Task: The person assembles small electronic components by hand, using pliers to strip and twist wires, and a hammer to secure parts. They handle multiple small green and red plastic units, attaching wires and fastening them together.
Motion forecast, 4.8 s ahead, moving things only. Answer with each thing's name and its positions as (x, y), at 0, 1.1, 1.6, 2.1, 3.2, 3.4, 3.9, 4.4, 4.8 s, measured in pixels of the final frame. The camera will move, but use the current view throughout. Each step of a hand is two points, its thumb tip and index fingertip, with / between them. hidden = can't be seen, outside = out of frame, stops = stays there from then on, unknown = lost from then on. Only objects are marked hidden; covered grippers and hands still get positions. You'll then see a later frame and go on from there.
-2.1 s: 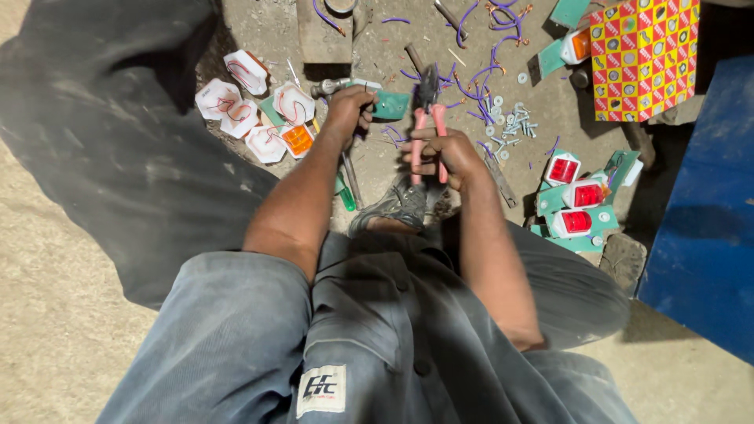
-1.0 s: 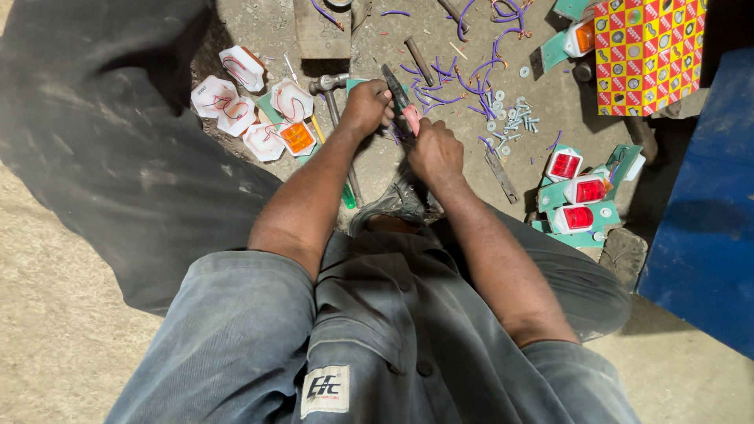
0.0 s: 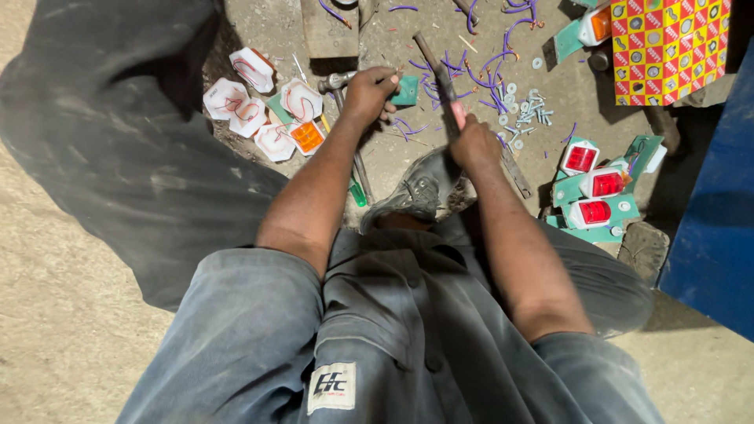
pink-handled pliers: (454, 106) (463, 118) stops
green lamp on teal plate: (401, 91) (384, 95) (383, 94) (382, 91) (388, 90) stops
short purple wire: (332, 13) (332, 13) (334, 28) (372, 131) hidden hidden hidden hidden hidden
left hand: (400, 74)/(401, 73) outside outside (380, 115)/(381, 110) (389, 106)/(393, 109) (388, 107)/(390, 108) (390, 105)/(394, 105) (385, 108)/(390, 111) (390, 103)/(394, 104)
right hand: (454, 131)/(464, 124) (398, 97)/(394, 100) (394, 104)/(389, 106) (383, 119)/(377, 115) (393, 104)/(391, 111) (393, 105)/(387, 111) (396, 107)/(391, 113) (394, 122)/(393, 111) (392, 105)/(386, 112)

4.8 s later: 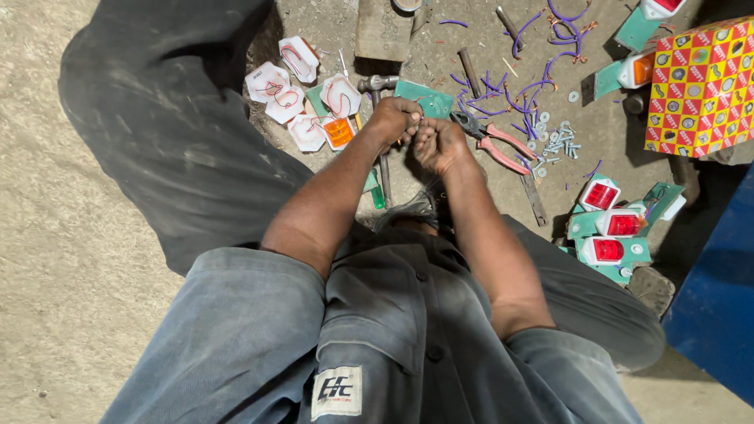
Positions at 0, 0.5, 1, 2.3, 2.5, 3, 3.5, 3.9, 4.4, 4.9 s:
roll of black tape: (406, 5) (406, 5) (406, 5) (406, 5) (406, 5) (406, 5) (406, 5) (406, 5) outside hidden
left hand: (422, 112)/(425, 113) (424, 110)/(427, 111) (421, 111)/(426, 115) (422, 123)/(423, 106) (418, 121)/(412, 106) (410, 86)/(406, 94) (410, 67)/(410, 83) (408, 61)/(391, 58) (433, 16)/outside outside
right hand: (423, 114)/(416, 120) (428, 113)/(417, 122) (421, 122)/(430, 122) (422, 111)/(417, 118) (426, 117)/(423, 122) (421, 114)/(423, 128) (418, 117)/(415, 128) (413, 111)/(411, 125) (411, 127)/(404, 131) (410, 124)/(406, 125)

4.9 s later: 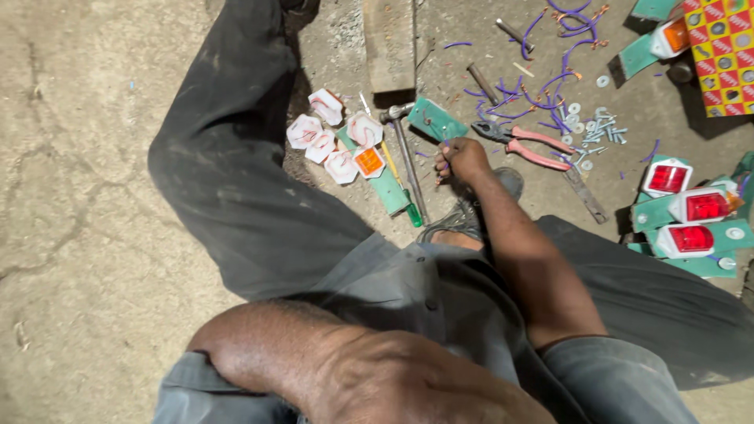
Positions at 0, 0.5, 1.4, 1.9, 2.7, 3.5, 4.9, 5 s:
roll of black tape: hidden hidden (421, 141) (429, 147) (432, 150) (448, 136) (435, 148) (445, 133)
left hand: outside/(543, 400) outside/(551, 396) (426, 141)/(419, 135) (430, 150)/(434, 145) (431, 152)/(433, 147) (449, 127)/(442, 139) (445, 126)/(445, 139) (448, 124)/(452, 134)
right hand: (442, 146)/(438, 149) (442, 145)/(438, 144) (446, 145)/(447, 137) (444, 151)/(441, 144) (444, 151)/(441, 149) (440, 147)/(438, 153) (452, 144)/(455, 146) (447, 149)/(450, 146)

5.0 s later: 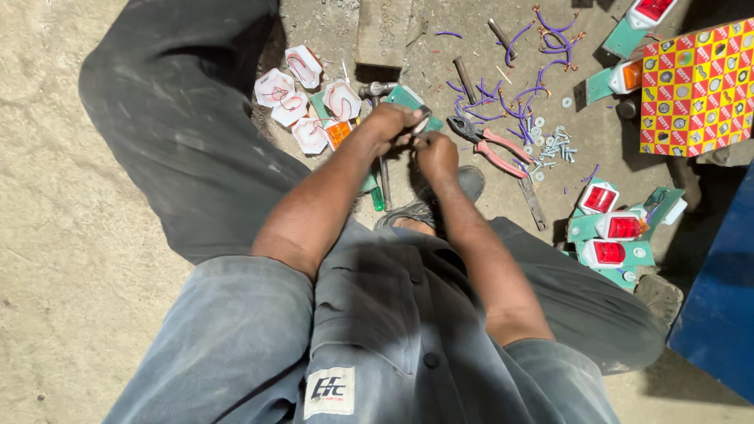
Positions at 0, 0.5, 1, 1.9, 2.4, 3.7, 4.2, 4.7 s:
green lamp on teal plate: (412, 107) (408, 114) (406, 109) (412, 117) (419, 117) (421, 115) (419, 110) (435, 118)
roll of black tape: (421, 121) (411, 134) (421, 123) (396, 141) (385, 147) (388, 146) hidden hidden
short purple wire: hidden hidden hidden hidden (441, 140) (406, 163) hidden hidden
left hand: (423, 113)/(425, 123) (415, 132)/(409, 139) (421, 119)/(417, 127) (414, 148)/(393, 150) (393, 155)/(375, 152) (397, 155)/(392, 147) (426, 144)/(415, 141) (400, 54)/(409, 40)
right hand: (417, 138)/(420, 136) (421, 129)/(419, 136) (414, 137)/(419, 136) (404, 138)/(406, 137) (396, 133)/(393, 136) (391, 133)/(392, 143) (409, 122)/(400, 129) (396, 139)/(398, 140)

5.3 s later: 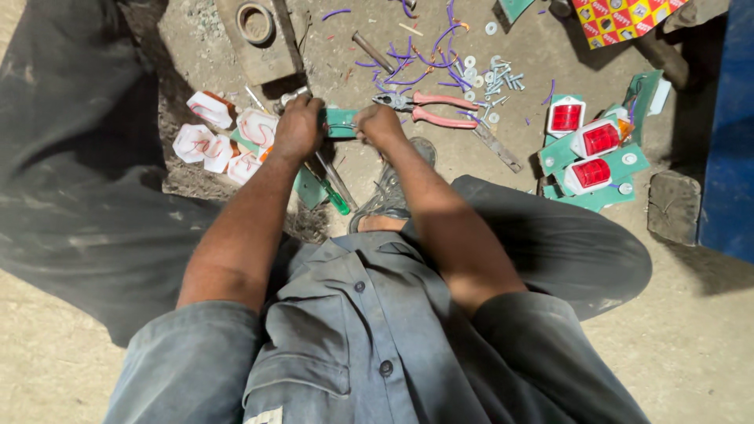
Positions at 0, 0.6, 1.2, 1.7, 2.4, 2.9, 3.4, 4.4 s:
small silver screw: hidden hidden hidden hidden hidden (381, 114) (351, 83) (383, 91)
left hand: (323, 127)/(322, 102) (325, 91)/(324, 79) (322, 90)/(323, 80) (325, 94)/(326, 85) (330, 88)/(330, 77) (382, 115)/(384, 110) (347, 85)/(348, 83) (377, 93)/(377, 72)
right hand: (358, 110)/(356, 111) (474, 64)/(479, 59) (479, 79)/(488, 72) (490, 60)/(489, 60) (459, 68)/(467, 76) (438, 85)/(434, 89) (494, 95)/(503, 98) (403, 99)/(394, 65)

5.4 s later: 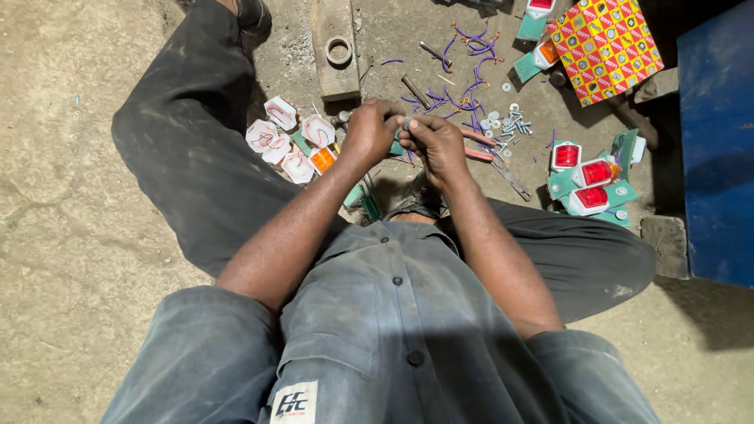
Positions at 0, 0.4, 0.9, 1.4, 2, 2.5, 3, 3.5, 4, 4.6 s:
green lamp on teal plate: (396, 146) (390, 147) (385, 147) (384, 154) (383, 145) (368, 144) (369, 148) (375, 145) (369, 141) (369, 152)
short purple wire: (409, 154) (407, 153) (406, 151) hidden hidden (426, 124) hidden hidden hidden hidden
small silver screw: (401, 126) (404, 131) (369, 103) (374, 110) hidden hidden hidden hidden hidden hidden
small metal washers: (410, 125) (419, 149) hidden hidden hidden hidden hidden hidden hidden (401, 122)
left hand: (401, 119)/(400, 111) (407, 130)/(406, 121) (375, 104)/(372, 98) (378, 111)/(374, 99) (397, 125)/(391, 110) (380, 114)/(381, 107) (376, 129)/(376, 118) (377, 123)/(377, 114) (374, 114)/(374, 106) (384, 136)/(386, 124)
right hand: (415, 122)/(410, 118) (414, 125)/(407, 117) (407, 136)/(405, 153) (390, 147)/(392, 157) (395, 142)/(394, 128) (440, 101)/(426, 105) (393, 132)/(392, 122) (396, 124)/(396, 112) stops

